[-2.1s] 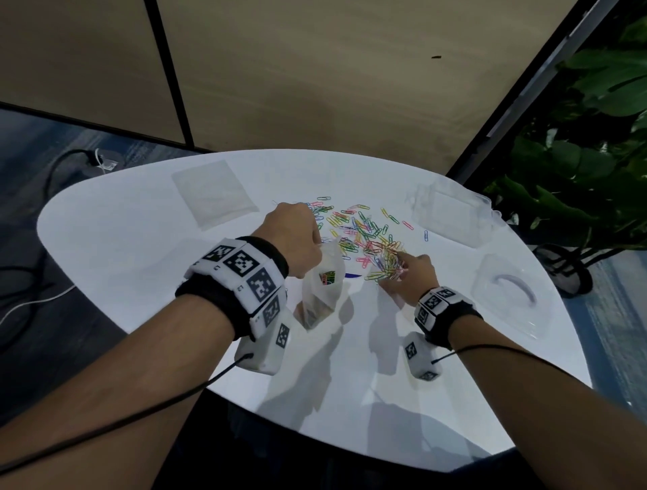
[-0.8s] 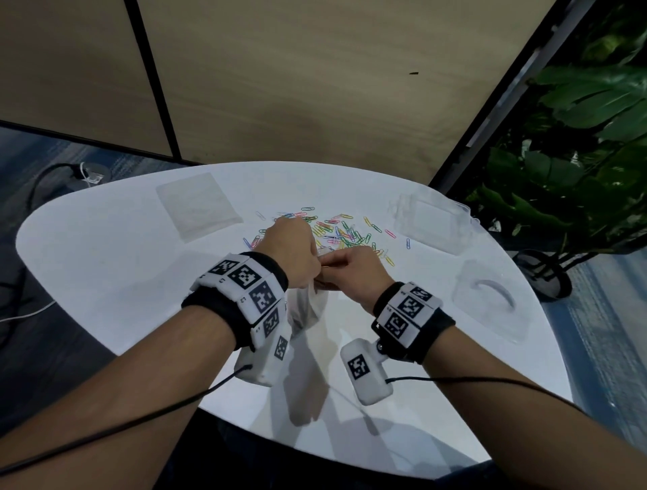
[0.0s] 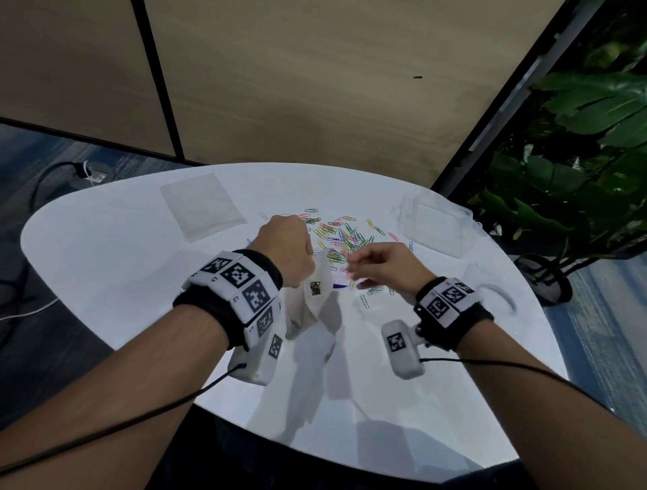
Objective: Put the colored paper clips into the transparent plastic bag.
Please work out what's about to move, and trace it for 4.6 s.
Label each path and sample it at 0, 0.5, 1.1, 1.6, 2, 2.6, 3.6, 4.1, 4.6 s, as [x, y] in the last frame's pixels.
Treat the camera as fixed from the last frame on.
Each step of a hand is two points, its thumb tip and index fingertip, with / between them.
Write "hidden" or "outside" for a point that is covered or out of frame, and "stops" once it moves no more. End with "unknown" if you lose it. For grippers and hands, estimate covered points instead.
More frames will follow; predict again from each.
left hand: [294, 255]/[308, 263] [279, 255]/[293, 259] [287, 254]/[303, 257] [309, 264]/[313, 272] [311, 261]/[323, 268] [290, 259]/[303, 260] [278, 254]/[295, 256] [298, 257]/[306, 270] [296, 253]/[310, 258]
right hand: [353, 277]/[348, 264] [357, 302]/[368, 270] [374, 272]/[371, 270] [332, 274]/[324, 270] [337, 286]/[328, 286] [386, 349]/[392, 337] [368, 272]/[363, 276] [349, 249]/[342, 246] [353, 249]/[338, 246]

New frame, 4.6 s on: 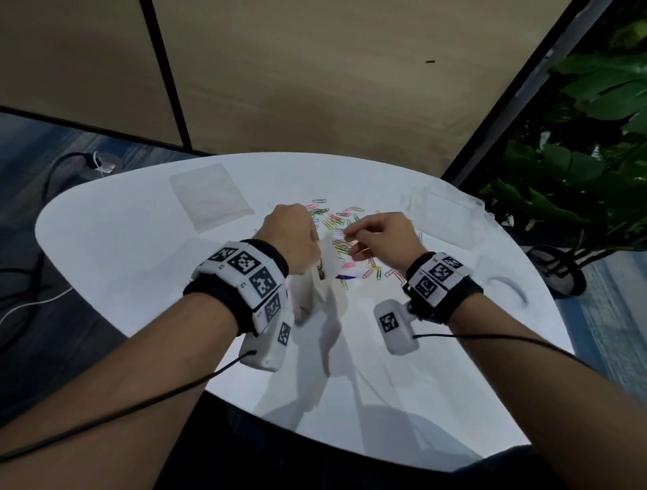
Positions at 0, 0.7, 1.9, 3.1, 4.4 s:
transparent plastic bag: [311, 285] [297, 281] [309, 300] [291, 282] [294, 284]
left hand: [305, 245]/[318, 250] [284, 237]/[297, 239] [325, 254]/[327, 264] [286, 237]/[295, 241] [290, 244]/[297, 252]
right hand: [361, 241]/[346, 238] [362, 240]/[363, 227] [333, 258]/[329, 255] [380, 290]/[401, 264] [350, 227]/[341, 225]

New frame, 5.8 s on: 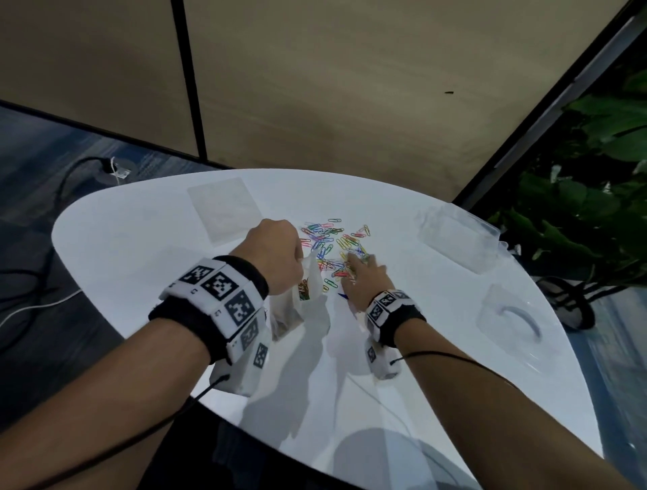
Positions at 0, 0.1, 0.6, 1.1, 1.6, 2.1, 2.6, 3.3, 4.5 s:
transparent plastic bag: [295, 301] [294, 300] [302, 301] [315, 315] [312, 308] [275, 299] [224, 298] [228, 298] [222, 281]
left hand: [291, 256]/[302, 257] [290, 257]/[301, 255] [299, 262]/[305, 270] [324, 271]/[333, 277] [320, 268]/[328, 276] [252, 256]/[266, 260] [223, 255]/[230, 261] [242, 249]/[243, 267] [207, 246]/[221, 250]
right hand: [346, 277]/[351, 255] [349, 278]/[344, 266] [372, 256]/[371, 253] [327, 303]/[311, 290] [339, 294]/[318, 289] [353, 299]/[365, 264] [367, 277]/[358, 281] [253, 268]/[252, 259] [286, 270]/[281, 246]

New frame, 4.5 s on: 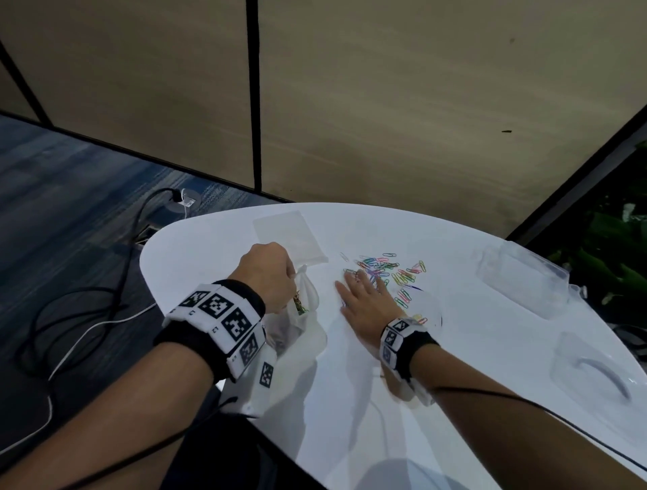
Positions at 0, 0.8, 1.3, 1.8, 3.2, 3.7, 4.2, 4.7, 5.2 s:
transparent plastic bag: [293, 313] [307, 316] [312, 323] [311, 317] [324, 323] [311, 309] [310, 308] [321, 312] [319, 316]
left hand: [281, 279]/[292, 283] [300, 283]/[309, 287] [309, 281]/[320, 297] [305, 278]/[314, 283] [326, 282]/[335, 292] [304, 273]/[311, 272] [302, 272]/[310, 275] [317, 278]/[323, 282] [318, 279]/[326, 286]
right hand: [343, 304]/[338, 279] [385, 253]/[383, 251] [331, 296]/[318, 303] [360, 254]/[349, 242] [344, 294]/[334, 301] [410, 273]/[417, 261] [377, 312]/[360, 277] [389, 279]/[389, 276] [333, 274]/[327, 276]

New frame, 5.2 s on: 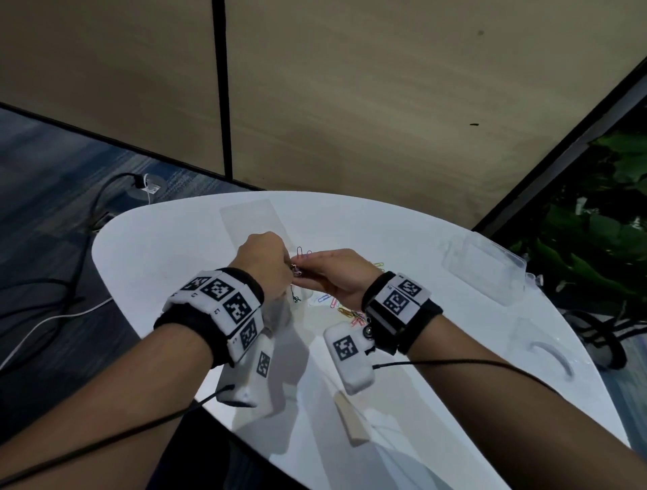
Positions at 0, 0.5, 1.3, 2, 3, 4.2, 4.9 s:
transparent plastic bag: [283, 306] [274, 307] [285, 299] [297, 304] [284, 299] [292, 309] [291, 309]
colored paper clips: [344, 307] [344, 307] [348, 301] [360, 322] stops
left hand: [283, 268]/[291, 276] [276, 264]/[283, 269] [276, 265]/[282, 268] [291, 269]/[294, 281] [274, 262]/[278, 263] [293, 267]/[293, 279] [291, 268]/[297, 279]
right hand: [298, 263]/[292, 266] [297, 281]/[280, 279] [357, 298]/[357, 293] [321, 268]/[317, 266] [312, 303]/[312, 291] [314, 282]/[305, 277] [318, 291]/[301, 290]

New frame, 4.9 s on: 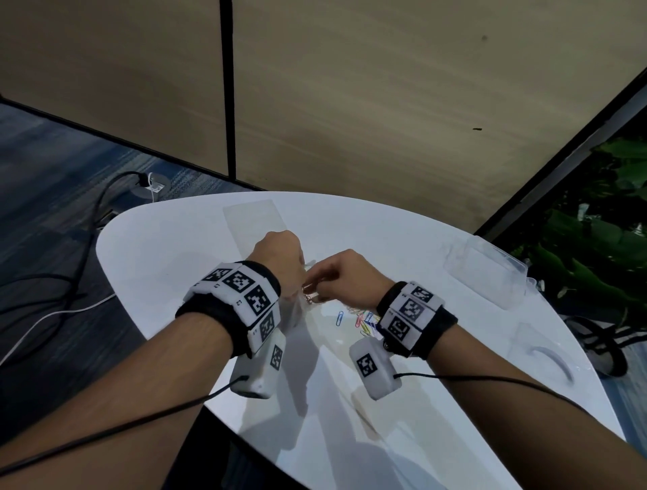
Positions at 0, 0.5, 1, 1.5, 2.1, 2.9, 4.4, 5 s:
transparent plastic bag: [292, 308] [302, 296] [309, 300] [318, 314] [320, 320] [318, 316] [333, 313] [323, 314]
colored paper clips: [362, 323] [367, 320] [371, 318] [342, 304] [388, 349] [388, 349] [388, 349] [355, 375]
left hand: [294, 267]/[299, 278] [293, 267]/[295, 268] [304, 268]/[302, 275] [318, 277]/[322, 293] [323, 279]/[335, 291] [321, 272]/[323, 277] [334, 282]/[339, 287] [324, 283]/[327, 286]
right hand: [320, 290]/[303, 289] [356, 336]/[344, 309] [374, 318]/[377, 328] [338, 286]/[334, 293] [341, 297]/[327, 297] [359, 332]/[351, 310] [391, 352]/[401, 340] [390, 390]/[366, 352]

